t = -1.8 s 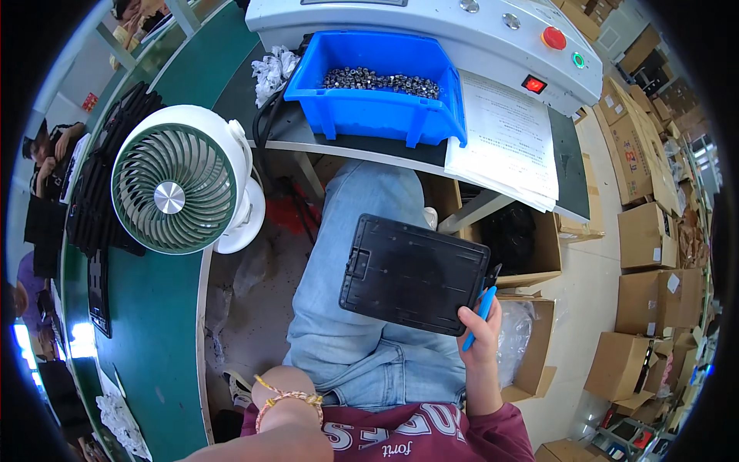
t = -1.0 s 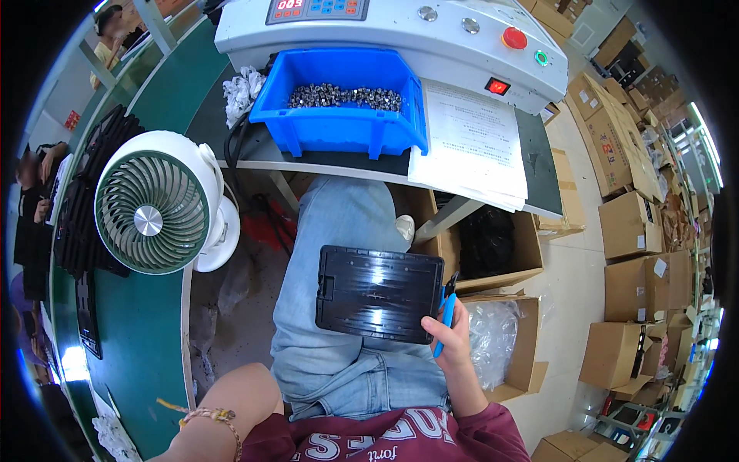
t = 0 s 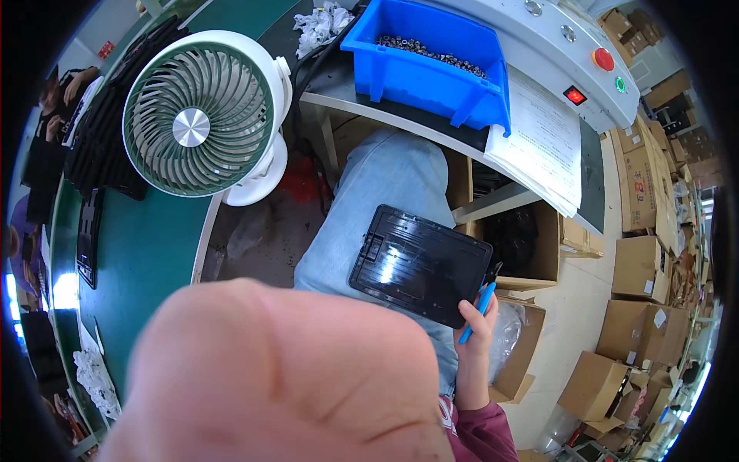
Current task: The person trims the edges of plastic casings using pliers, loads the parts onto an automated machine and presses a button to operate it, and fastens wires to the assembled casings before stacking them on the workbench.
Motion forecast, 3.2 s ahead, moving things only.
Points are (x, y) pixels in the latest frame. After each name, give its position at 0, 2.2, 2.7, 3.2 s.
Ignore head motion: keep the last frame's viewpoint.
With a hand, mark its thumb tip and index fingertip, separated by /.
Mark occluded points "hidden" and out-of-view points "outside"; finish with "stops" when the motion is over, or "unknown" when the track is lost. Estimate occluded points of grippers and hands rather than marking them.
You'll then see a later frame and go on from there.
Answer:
right hand: (460, 307)/(472, 277) (453, 301)/(460, 273) (449, 298)/(457, 268) (466, 311)/(482, 284)

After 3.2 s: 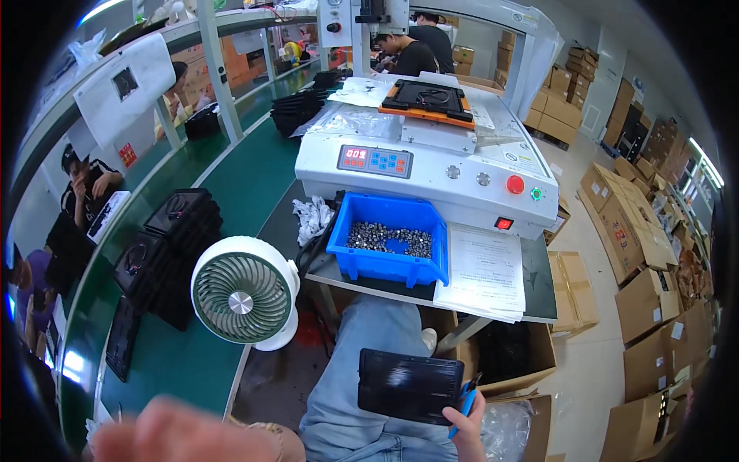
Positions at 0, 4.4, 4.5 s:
blue-handled cutting pliers: (468, 402) (490, 275) (490, 275)
left hand: outside/(115, 424) (360, 410)/(366, 388) (356, 409)/(360, 384)

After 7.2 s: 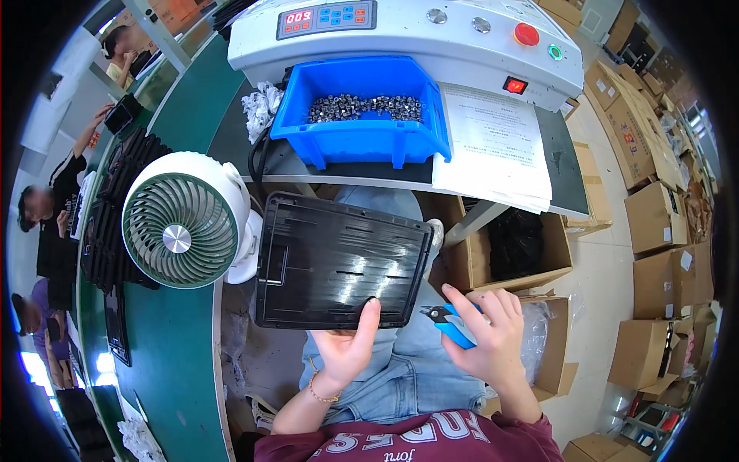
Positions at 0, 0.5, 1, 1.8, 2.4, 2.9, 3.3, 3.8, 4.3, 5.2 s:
black plastic casing panel: (342, 263) (359, 284) (361, 266) (379, 269) (366, 262) (375, 265) (387, 273) (341, 253) stops
blue-handled cutting pliers: (450, 323) (443, 321) (443, 327) (454, 331) (454, 331) (446, 329) (443, 328) (450, 330) (418, 338) (478, 297)
left hand: (374, 306)/(330, 273) (392, 319)/(381, 299) (387, 317)/(379, 295) (397, 338)/(386, 295) (386, 321)/(378, 293) (390, 327)/(381, 297) (396, 335)/(394, 309) (375, 315)/(358, 285) (383, 320)/(380, 293) (359, 322)/(322, 286)
right hand: (454, 329)/(451, 290) (453, 331)/(445, 291) (454, 333)/(446, 304) (425, 339)/(441, 320) (452, 339)/(447, 295) (451, 339)/(441, 292) (459, 333)/(443, 293) (449, 333)/(447, 286) (409, 347)/(417, 298) (467, 301)/(469, 286)

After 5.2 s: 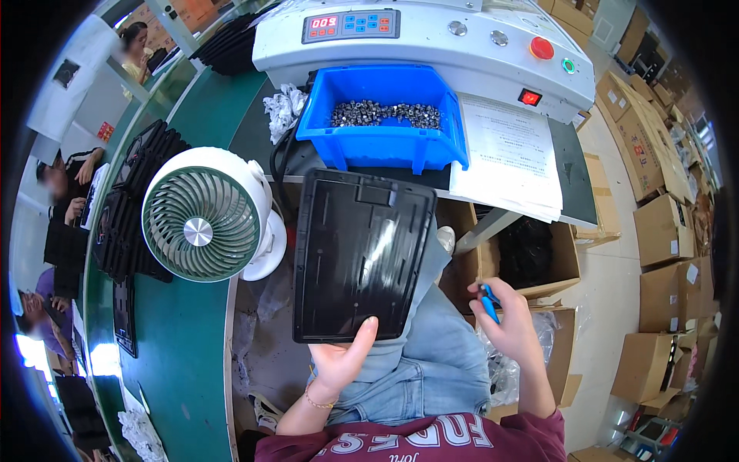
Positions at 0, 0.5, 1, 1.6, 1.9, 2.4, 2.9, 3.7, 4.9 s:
black plastic casing panel: (361, 256) (433, 272) (523, 210) (513, 153) (506, 141) stops
blue-handled cutting pliers: (488, 303) (546, 262) (547, 148) (561, 160) stops
black casing with coiled wire: hidden outside outside outside outside outside (287, 118) (407, 173) (277, 160)
left hand: (372, 323)/(339, 286) (405, 321)/(406, 296) (513, 271)/(510, 234) (516, 188)/(529, 210) (509, 210)/(526, 215) (398, 190)/(431, 187) (241, 197)/(350, 118) (335, 195)/(423, 154) (240, 235)/(314, 103)
right hand: (477, 307)/(480, 293) (534, 251)/(527, 220) (558, 141)/(564, 134) (614, 87)/(606, 74) outside outside (292, 144)/(331, 13) (412, 150)/(405, 135) (415, 275)/(415, 254)

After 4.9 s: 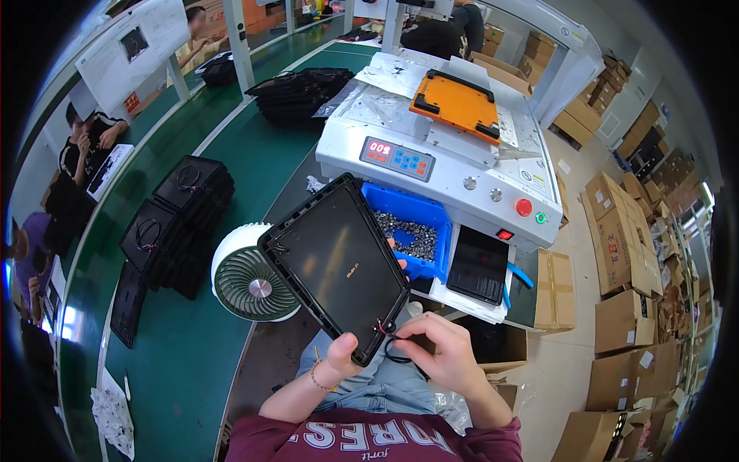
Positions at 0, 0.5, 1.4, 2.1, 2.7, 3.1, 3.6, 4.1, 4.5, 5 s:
black casing with coiled wire: (338, 266) (332, 268) (297, 291) (161, 416) (159, 442) hidden hidden hidden hidden hidden
black casing with coiled wire: (189, 181) (189, 181) (189, 181) (189, 181) (193, 162) (431, 63) (461, 96) (460, 100) (460, 100) (460, 107)
left hand: (348, 328)/(372, 241) (333, 317)/(361, 248) (298, 359)/(314, 273) (155, 443)/(156, 429) (159, 450)/(148, 457) (181, 395)/(159, 387) (191, 377)/(173, 366) (205, 367)/(191, 351) (222, 362)/(209, 346) (233, 358)/(217, 346)
right hand: (400, 347)/(404, 336) (382, 330)/(385, 337) (359, 338)/(355, 330) (192, 200)/(210, 143) (200, 189)/(216, 127) (396, 82)/(470, 66) (431, 93)/(489, 93) (541, 213)/(551, 200) (536, 231)/(548, 217) (469, 101)/(470, 92)

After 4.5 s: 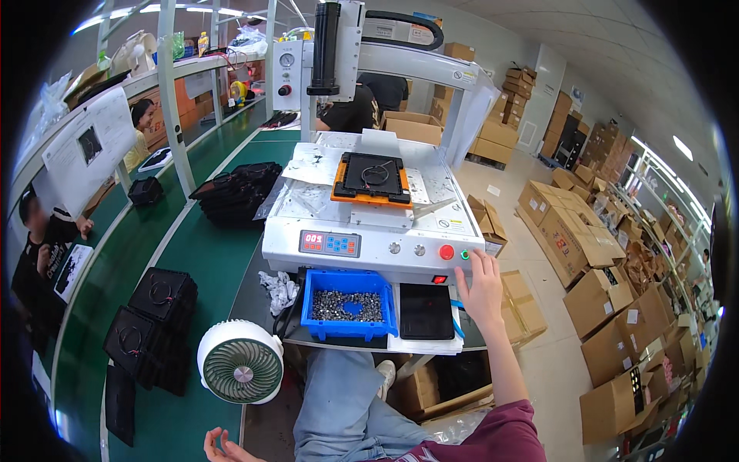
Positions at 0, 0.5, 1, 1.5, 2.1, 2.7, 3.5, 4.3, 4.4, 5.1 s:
black plastic casing panel: (426, 312) (426, 312) (426, 312) (426, 312) (426, 312) (426, 312) (426, 312) (422, 366) (416, 375) (381, 383)
blue-handled cutting pliers: (458, 316) (458, 316) (458, 316) (458, 316) (458, 316) (458, 316) (447, 320) (493, 391) (473, 403) (426, 401)
left hand: (225, 444)/(210, 432) (234, 439)/(217, 431) (241, 423)/(226, 413) (245, 423)/(234, 413) (264, 423)/(254, 409) (387, 387)/(390, 372) (414, 313)/(425, 319) (391, 409)/(393, 384) (384, 422)/(378, 389) (370, 435)/(347, 398)
right hand: (464, 267)/(471, 251) (382, 173)/(381, 164) (372, 154)/(369, 151) (389, 150)/(384, 145) (473, 271)/(469, 257) (456, 335)/(459, 300) (452, 330)/(451, 299) (519, 403)/(482, 371) (497, 415)/(462, 387) (411, 415)/(417, 402)

